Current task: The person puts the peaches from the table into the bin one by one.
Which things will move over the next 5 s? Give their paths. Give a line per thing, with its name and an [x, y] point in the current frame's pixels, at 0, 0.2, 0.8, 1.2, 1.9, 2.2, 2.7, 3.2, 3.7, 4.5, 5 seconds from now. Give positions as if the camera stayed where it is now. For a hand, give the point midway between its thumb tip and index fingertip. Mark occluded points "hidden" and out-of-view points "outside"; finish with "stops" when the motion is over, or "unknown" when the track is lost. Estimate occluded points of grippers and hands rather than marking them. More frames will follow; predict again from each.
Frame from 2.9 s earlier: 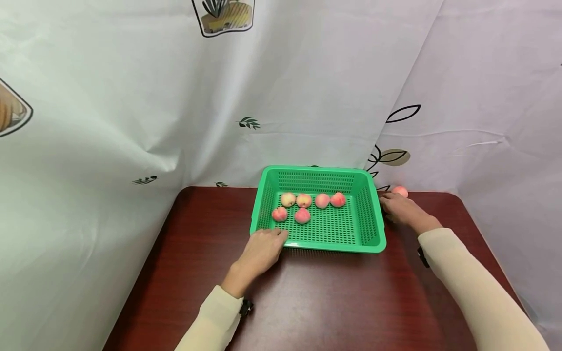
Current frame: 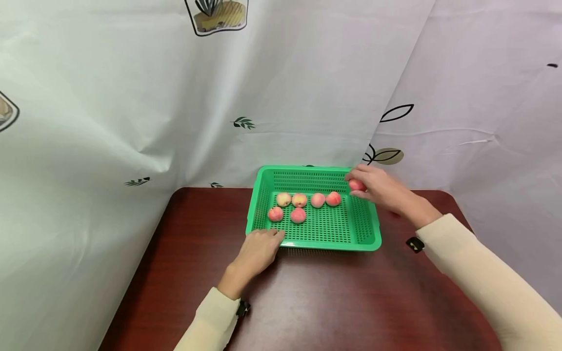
pink peach: [357, 184] [347, 188] [327, 205] [319, 206] [315, 211] stops
right hand: [347, 190] [338, 193] [318, 212] [314, 216] [307, 216] [304, 214] [307, 217] [309, 219] [307, 217] [308, 203] [321, 180]

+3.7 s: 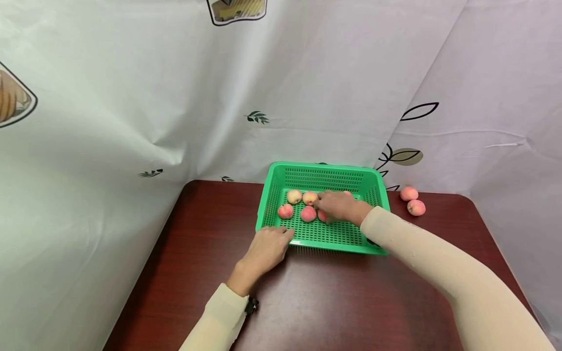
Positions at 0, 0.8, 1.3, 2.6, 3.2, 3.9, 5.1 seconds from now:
right hand: [318, 216] [320, 202] [335, 179] [413, 196] [413, 205] [408, 209] [413, 214]

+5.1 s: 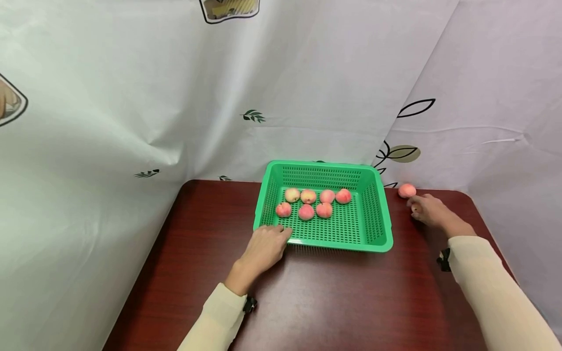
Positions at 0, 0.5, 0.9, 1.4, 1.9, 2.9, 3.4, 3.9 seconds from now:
pink peach: [415, 207] [420, 201] [419, 188] [406, 181] [377, 184] [345, 204] [344, 207] [344, 211]
right hand: [411, 211] [414, 206] [408, 191] [393, 184] [366, 188] [336, 210] [338, 210] [340, 215]

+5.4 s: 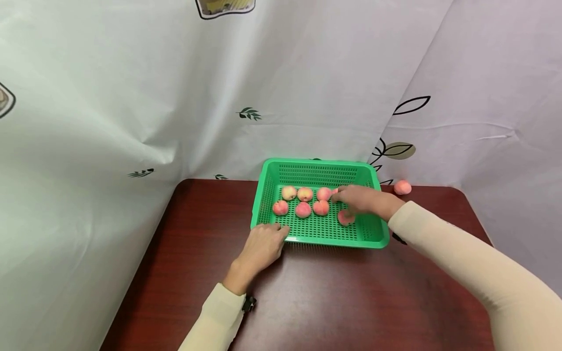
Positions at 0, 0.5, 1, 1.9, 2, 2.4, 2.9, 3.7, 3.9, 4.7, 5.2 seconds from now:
right hand: [334, 212] [337, 217] [340, 212] [359, 175] [368, 171] [402, 167] [409, 180] [400, 187] [398, 189] [401, 194] [404, 188]

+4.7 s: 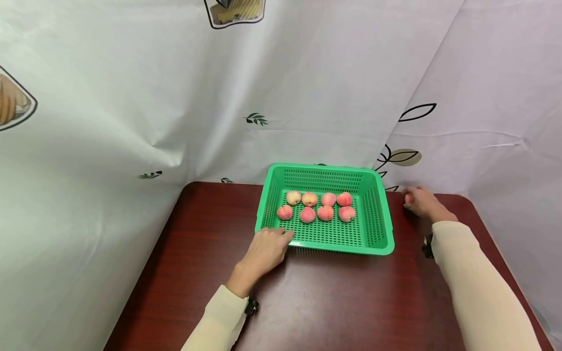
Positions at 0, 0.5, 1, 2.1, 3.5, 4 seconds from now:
pink peach: [410, 198] [414, 192] [406, 180] [364, 201] [350, 229] [349, 233]
right hand: [406, 200] [409, 194] [398, 182] [358, 207] [348, 233] [348, 234]

